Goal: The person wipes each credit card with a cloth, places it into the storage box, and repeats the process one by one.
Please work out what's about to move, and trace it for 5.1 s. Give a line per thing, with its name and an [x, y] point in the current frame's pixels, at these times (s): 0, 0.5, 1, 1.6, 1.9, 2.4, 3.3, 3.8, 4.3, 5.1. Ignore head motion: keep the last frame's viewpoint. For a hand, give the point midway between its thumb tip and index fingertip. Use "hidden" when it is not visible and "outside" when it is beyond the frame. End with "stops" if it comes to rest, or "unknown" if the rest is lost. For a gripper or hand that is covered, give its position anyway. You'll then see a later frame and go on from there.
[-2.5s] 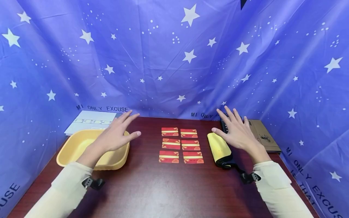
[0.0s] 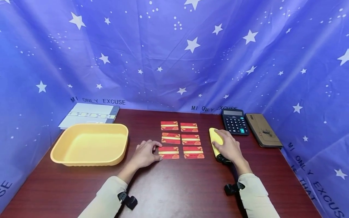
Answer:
yellow cleaning cloth: [218, 144] [218, 143] [211, 139] [203, 136] [195, 135] [186, 138] [179, 141] [186, 138] [194, 135] [199, 133]
red credit card: [169, 153] [169, 152] [169, 145] [173, 132] [175, 129] [173, 129] [169, 127] [173, 129] [174, 127] [173, 125]
left hand: [164, 154] [164, 153] [165, 143] [167, 129] [170, 128] [170, 127] [173, 128] [171, 127] [167, 125] [166, 126]
right hand: [217, 136] [218, 135] [211, 131] [202, 128] [194, 129] [185, 131] [177, 135] [184, 130] [192, 126] [198, 124]

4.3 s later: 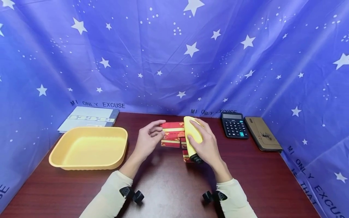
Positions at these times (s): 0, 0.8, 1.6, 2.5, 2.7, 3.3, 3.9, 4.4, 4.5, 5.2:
yellow cleaning cloth: [193, 137] [199, 136] [199, 136] [198, 136] [198, 136] [194, 137] [190, 140] [182, 144] [181, 144] [186, 141]
red credit card: [173, 130] [173, 128] [171, 126] [168, 123] [169, 125] [170, 127] [173, 130] [170, 130] [169, 130] [172, 130]

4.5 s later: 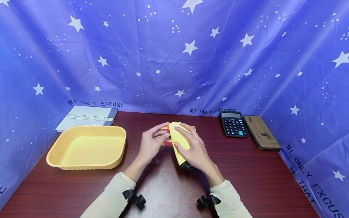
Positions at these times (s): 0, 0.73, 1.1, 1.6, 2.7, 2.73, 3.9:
yellow cleaning cloth: [179, 143] [184, 140] [192, 137] [200, 135] [206, 133] [206, 133] [211, 132]
red credit card: [168, 129] [171, 129] [173, 129] [141, 122] [108, 139] [108, 139] [110, 146]
left hand: [171, 130] [170, 129] [166, 127] [132, 119] [101, 135] [101, 136] [117, 133]
right hand: [178, 137] [182, 133] [190, 130] [199, 126] [206, 124] [206, 124] [211, 124]

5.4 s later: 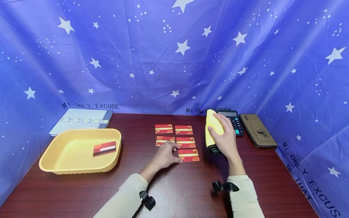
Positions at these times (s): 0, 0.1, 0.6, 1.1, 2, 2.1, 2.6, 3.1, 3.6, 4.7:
yellow cleaning cloth: [214, 130] [214, 130] [214, 130] [212, 130] [199, 134] [197, 134] [188, 138] [183, 141] [178, 143] [187, 138]
red credit card: [189, 155] [189, 155] [189, 155] [186, 152] [166, 129] [165, 129] [167, 129] [167, 131] [165, 131] [168, 129]
left hand: [184, 157] [184, 157] [184, 156] [178, 150] [160, 127] [159, 126] [160, 127] [164, 129] [167, 129] [163, 127]
right hand: [214, 121] [214, 121] [214, 121] [212, 122] [198, 125] [196, 126] [187, 130] [181, 133] [175, 136] [185, 131]

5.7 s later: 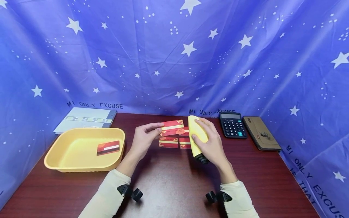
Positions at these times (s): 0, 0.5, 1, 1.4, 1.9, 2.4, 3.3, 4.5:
yellow cleaning cloth: [197, 137] [198, 137] [197, 137] [197, 137] [199, 135] [196, 137] [189, 140] [189, 140]
left hand: [164, 128] [164, 126] [162, 125] [164, 123] [164, 123] [167, 126] [172, 128] [173, 130]
right hand: [196, 128] [196, 128] [196, 129] [195, 128] [198, 127] [194, 129] [187, 133] [188, 132]

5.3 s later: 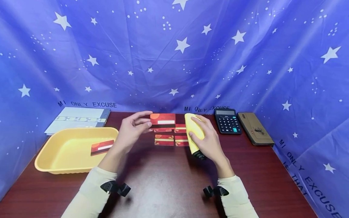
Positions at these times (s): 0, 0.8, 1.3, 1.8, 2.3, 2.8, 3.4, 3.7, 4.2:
yellow cleaning cloth: [195, 134] [197, 133] [197, 133] [198, 133] [198, 133] [201, 132] stops
red credit card: [162, 121] [121, 124] [100, 135] [101, 150] [102, 155] stops
left hand: [153, 119] [110, 122] [89, 134] [93, 146] [92, 144] [120, 135] [158, 137] [163, 139] [162, 140]
right hand: [193, 126] [196, 125] [196, 125] [196, 125] [197, 125] [200, 124] stops

